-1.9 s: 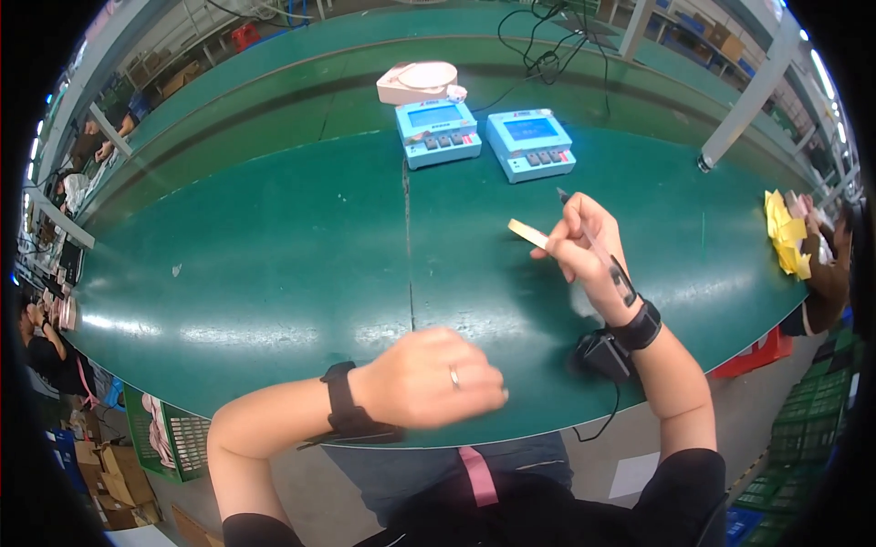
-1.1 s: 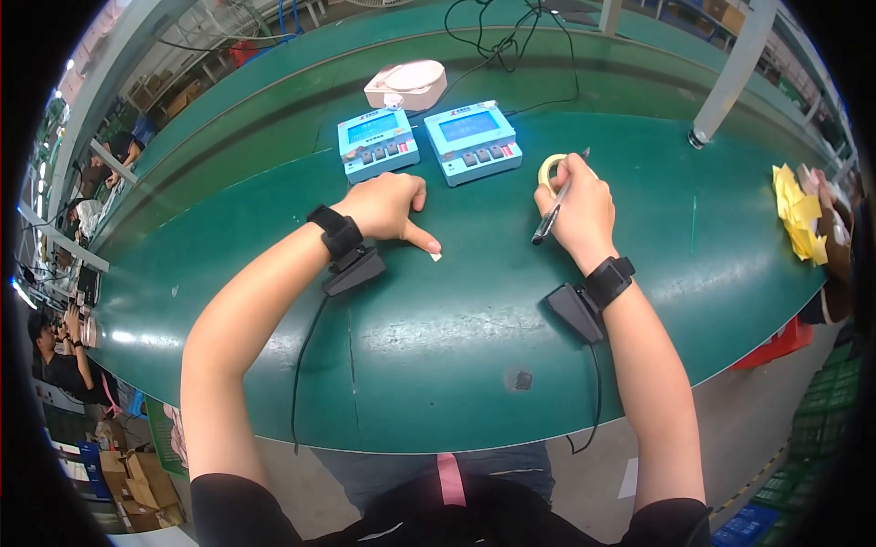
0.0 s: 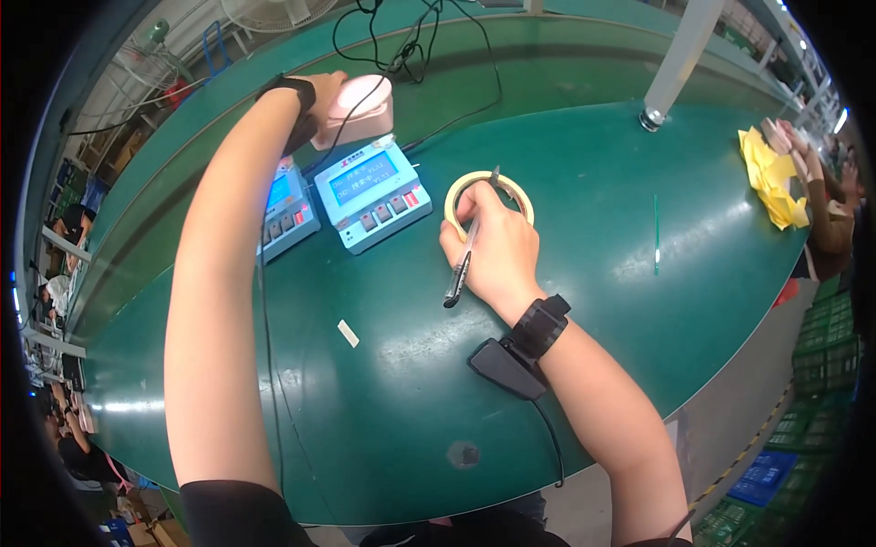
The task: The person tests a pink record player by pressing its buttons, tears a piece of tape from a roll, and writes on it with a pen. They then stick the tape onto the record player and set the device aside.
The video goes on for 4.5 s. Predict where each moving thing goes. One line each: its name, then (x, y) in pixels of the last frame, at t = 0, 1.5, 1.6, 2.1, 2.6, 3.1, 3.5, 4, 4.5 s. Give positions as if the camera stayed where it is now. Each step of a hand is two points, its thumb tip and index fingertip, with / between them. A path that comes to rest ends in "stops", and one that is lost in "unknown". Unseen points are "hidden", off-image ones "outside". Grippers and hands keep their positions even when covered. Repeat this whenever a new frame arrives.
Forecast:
pink record player: (355, 112) (355, 292) (358, 295) (364, 316) stops
clear pen with black cap: (469, 242) (434, 296) (417, 284) (427, 285) (418, 293) (409, 278) stops
left hand: (321, 139)/(338, 93) (305, 382)/(254, 289) (308, 383)/(251, 288) (303, 397)/(234, 292) (288, 391)/(234, 290) (297, 395)/(238, 293) unknown
right hand: (449, 229)/(465, 217) (406, 247)/(366, 256) (393, 239)/(358, 245) (354, 265)/(368, 262) (347, 268)/(362, 268) (347, 273)/(375, 295) (343, 276)/(376, 297) stops

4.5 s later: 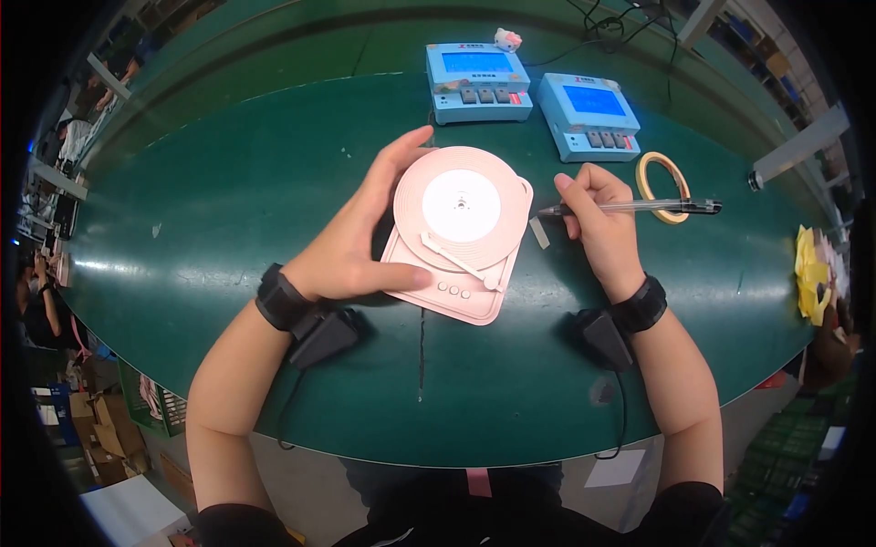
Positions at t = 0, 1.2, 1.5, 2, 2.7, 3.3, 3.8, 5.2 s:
left hand: (427, 277)/(421, 127) (413, 264)/(417, 125) stops
right hand: (556, 176)/(577, 207) (547, 185)/(571, 217) (559, 173)/(570, 215) (574, 163)/(567, 201) (554, 180)/(578, 219) stops

